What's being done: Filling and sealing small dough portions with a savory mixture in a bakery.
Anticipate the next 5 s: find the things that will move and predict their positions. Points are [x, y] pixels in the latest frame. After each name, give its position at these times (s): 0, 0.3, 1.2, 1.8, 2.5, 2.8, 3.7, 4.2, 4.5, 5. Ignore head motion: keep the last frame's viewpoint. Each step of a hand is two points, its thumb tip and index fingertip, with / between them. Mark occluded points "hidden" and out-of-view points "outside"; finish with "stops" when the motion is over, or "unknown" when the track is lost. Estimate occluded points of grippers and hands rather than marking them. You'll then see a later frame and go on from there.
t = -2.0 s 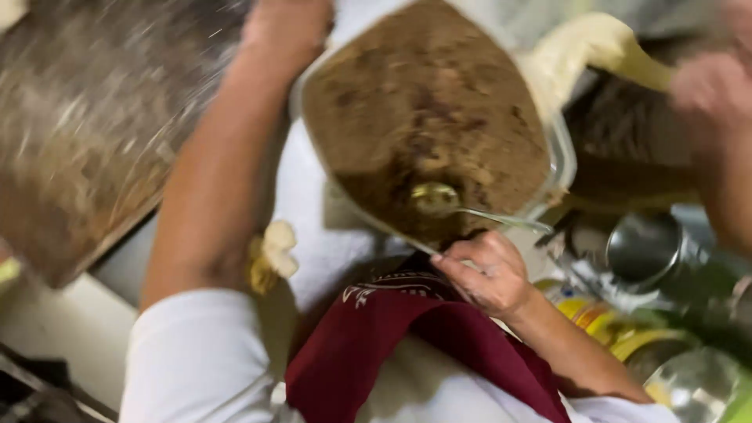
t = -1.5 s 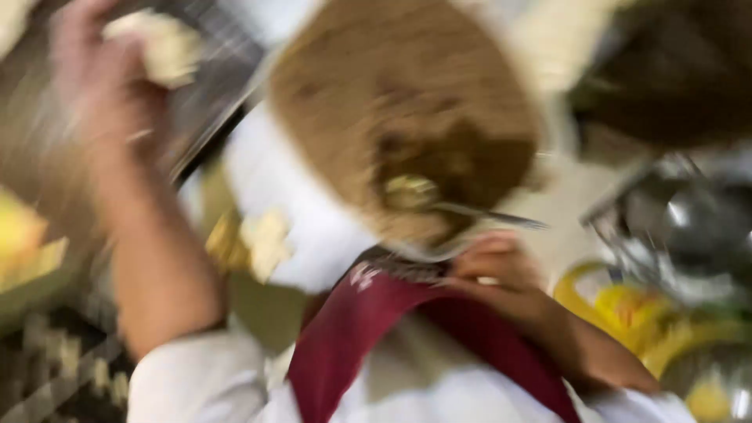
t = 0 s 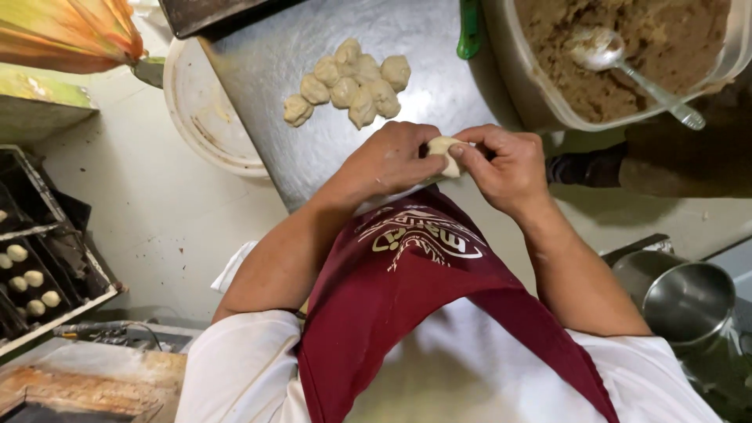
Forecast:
metal spoon: [632, 73] [632, 73] [632, 73] [632, 73] [622, 61] [633, 50] [554, 37] [610, 61] [570, 80] [565, 62]
small dough portion: [445, 153] [438, 141] [454, 138] [455, 139] [456, 140] [455, 150] [374, 147] [437, 96] [551, 68] [503, 125]
left hand: [446, 164]/[440, 157] [431, 145]/[425, 148] [456, 120]/[451, 73] [437, 183]/[440, 141] [434, 131]/[441, 124] [454, 161]/[448, 142] [371, 143]/[374, 130] [439, 102]/[434, 80] [533, 101]/[541, 52] [483, 163]/[510, 93]
right hand: [458, 140]/[457, 133] [461, 138]/[460, 136] [466, 300]/[469, 289] [445, 99]/[428, 92] [655, 103]/[654, 85] [681, 95]/[663, 74] [590, 69]/[576, 60] [649, 77]/[644, 61] [616, 95]/[629, 74] [579, 97]/[557, 81]

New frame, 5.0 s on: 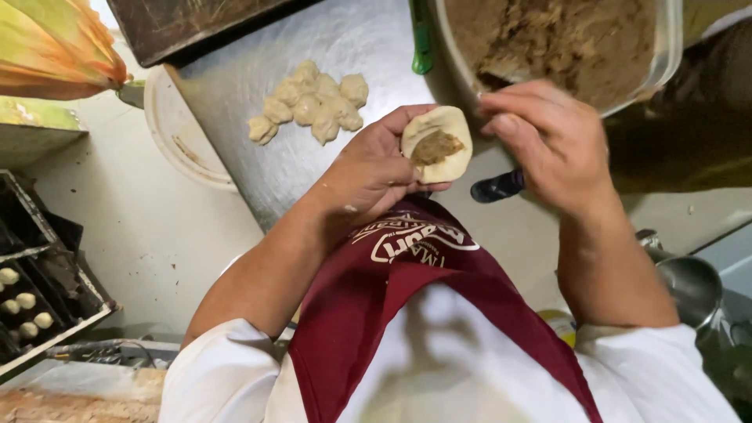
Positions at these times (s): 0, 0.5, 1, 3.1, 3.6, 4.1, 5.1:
metal spoon: [496, 82] [556, 102] stops
small dough portion: [437, 145] [356, 170] [387, 166] hidden outside outside hidden
small dough portion: [354, 89] [354, 89] [354, 89] [354, 89] [354, 89] [354, 89] [397, 144]
left hand: [422, 180]/[442, 114] [373, 197]/[353, 125] [379, 159]/[377, 167] [203, 116]/[215, 111] [212, 121]/[223, 117] [216, 129]/[228, 117] [356, 165]/[353, 137]
right hand: [498, 117]/[482, 103] [372, 183]/[364, 161] [400, 165]/[391, 157] unknown

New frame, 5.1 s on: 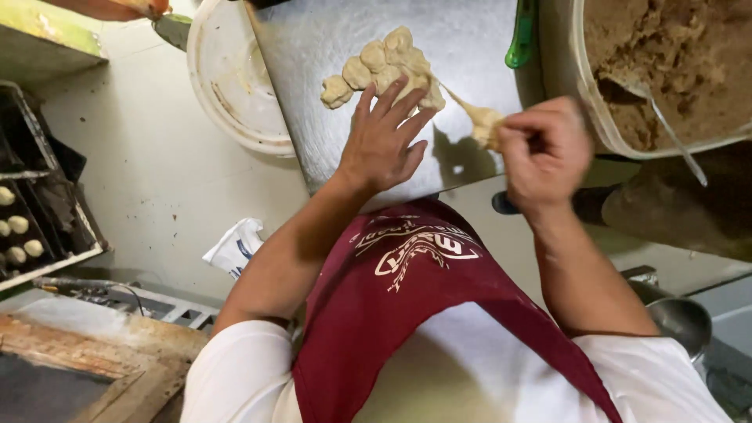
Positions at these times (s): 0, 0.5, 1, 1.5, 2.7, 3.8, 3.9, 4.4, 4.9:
metal spoon: [658, 115] [658, 115] [658, 115] [658, 115] [663, 124] [669, 103] [669, 109] [707, 100] [707, 100]
small dough portion: [486, 127] [459, 177] [456, 145] [444, 126] [340, 98] [657, 93] [652, 91] [599, 135] [485, 137]
left hand: [423, 143]/[429, 113] [419, 143]/[433, 110] [436, 186]/[453, 157] [460, 190]/[467, 144] [317, 114]/[320, 109] [644, 96]/[654, 74] [634, 95]/[645, 73] [562, 144]/[607, 98] [475, 180]/[477, 94]
right hand: [499, 120]/[501, 124] [469, 188]/[470, 168] [492, 134]/[501, 116] [514, 88]/[492, 64] [677, 180]/[672, 169] [704, 136]/[712, 118] [708, 138]/[713, 125] [658, 115]/[638, 108] [495, 160]/[503, 130]

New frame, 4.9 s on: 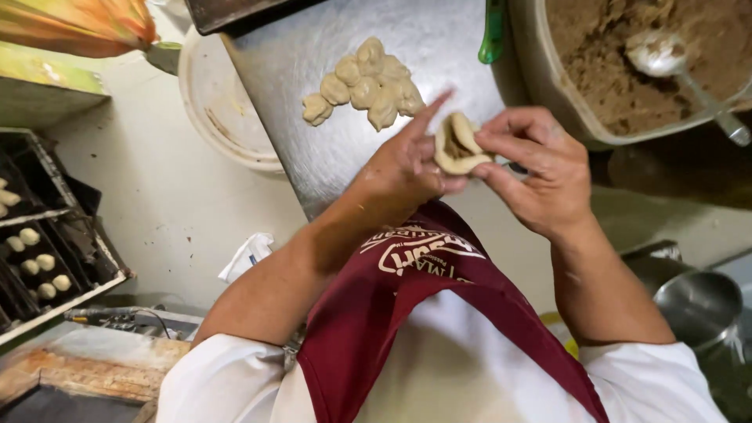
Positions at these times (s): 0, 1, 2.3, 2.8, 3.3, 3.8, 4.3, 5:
metal spoon: [687, 80] [687, 80] [687, 80] [687, 80] [687, 80] [687, 80] [687, 80] [671, 65]
small dough portion: hidden [410, 105] [410, 105] [410, 105] [410, 94] [455, 140] [449, 148] [466, 158]
left hand: [455, 186]/[449, 102] [461, 153]/[466, 123] [219, 150]/[206, 134] [257, 132]/[257, 110] [393, 108]/[402, 96] [410, 144]/[416, 118] [444, 200]/[450, 152] [458, 166]/[459, 152]
right hand: [470, 167]/[473, 138] [469, 147]/[465, 112] outside [420, 41]/[413, 24] [414, 100]/[418, 83] [462, 151]/[468, 130] [454, 94]/[444, 83] [719, 104]/[704, 94]

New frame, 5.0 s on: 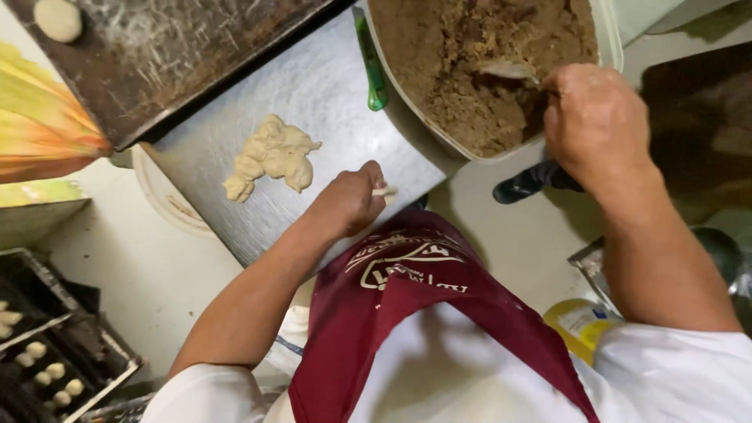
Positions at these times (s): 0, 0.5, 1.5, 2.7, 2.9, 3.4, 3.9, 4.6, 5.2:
metal spoon: [523, 74] [470, 51] [484, 103] [543, 84] stops
small dough portion: [384, 190] [286, 202] [437, 123] [356, 217] [370, 226] [415, 229] [439, 222] [337, 206] [362, 184]
left hand: [375, 202]/[375, 188] [282, 203]/[286, 187] [423, 139]/[430, 108] [357, 235]/[363, 189] [359, 254]/[376, 199] [401, 209]/[414, 199] [423, 223]/[436, 200] [350, 237]/[327, 169] [368, 190]/[360, 176]
right hand: [570, 100]/[558, 94] [503, 84]/[492, 67] [520, 126]/[505, 104] [378, 208]/[370, 204] [397, 213]/[392, 194] [438, 221]/[430, 212] [462, 216]/[444, 204] [342, 226]/[324, 207] [374, 180]/[368, 183]

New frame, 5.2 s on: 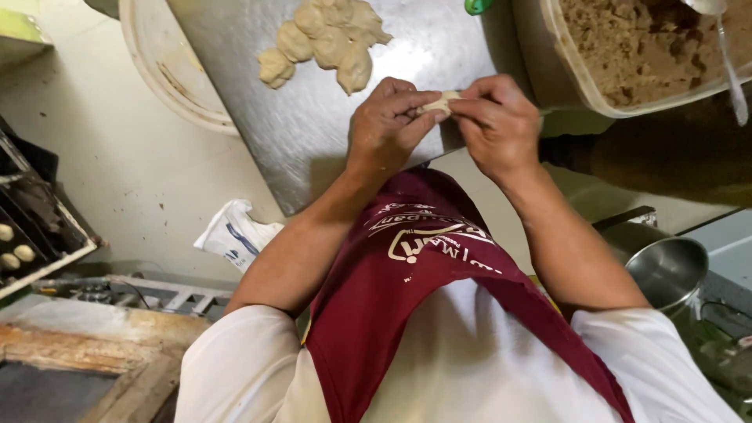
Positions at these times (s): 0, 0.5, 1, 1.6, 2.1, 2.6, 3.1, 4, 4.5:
small dough portion: [442, 103] [443, 105] [439, 103] [420, 90] [403, 77] hidden hidden hidden hidden
small dough portion: hidden hidden hidden [346, 12] [346, 12] [352, 16] [359, 20] [451, 98] [440, 106]
left hand: [442, 114]/[437, 92] [431, 104]/[429, 60] [389, 95]/[381, 101] [346, 102]/[355, 74] [202, 86]/[204, 69] [164, 118]/[161, 100] [276, 61]/[279, 47] [395, 117]/[408, 94] [393, 131]/[405, 105]
right hand: [456, 102]/[450, 104] [451, 103]/[449, 57] [465, 73]/[465, 61] [401, 40]/[394, 32] [417, 95]/[418, 75] unknown

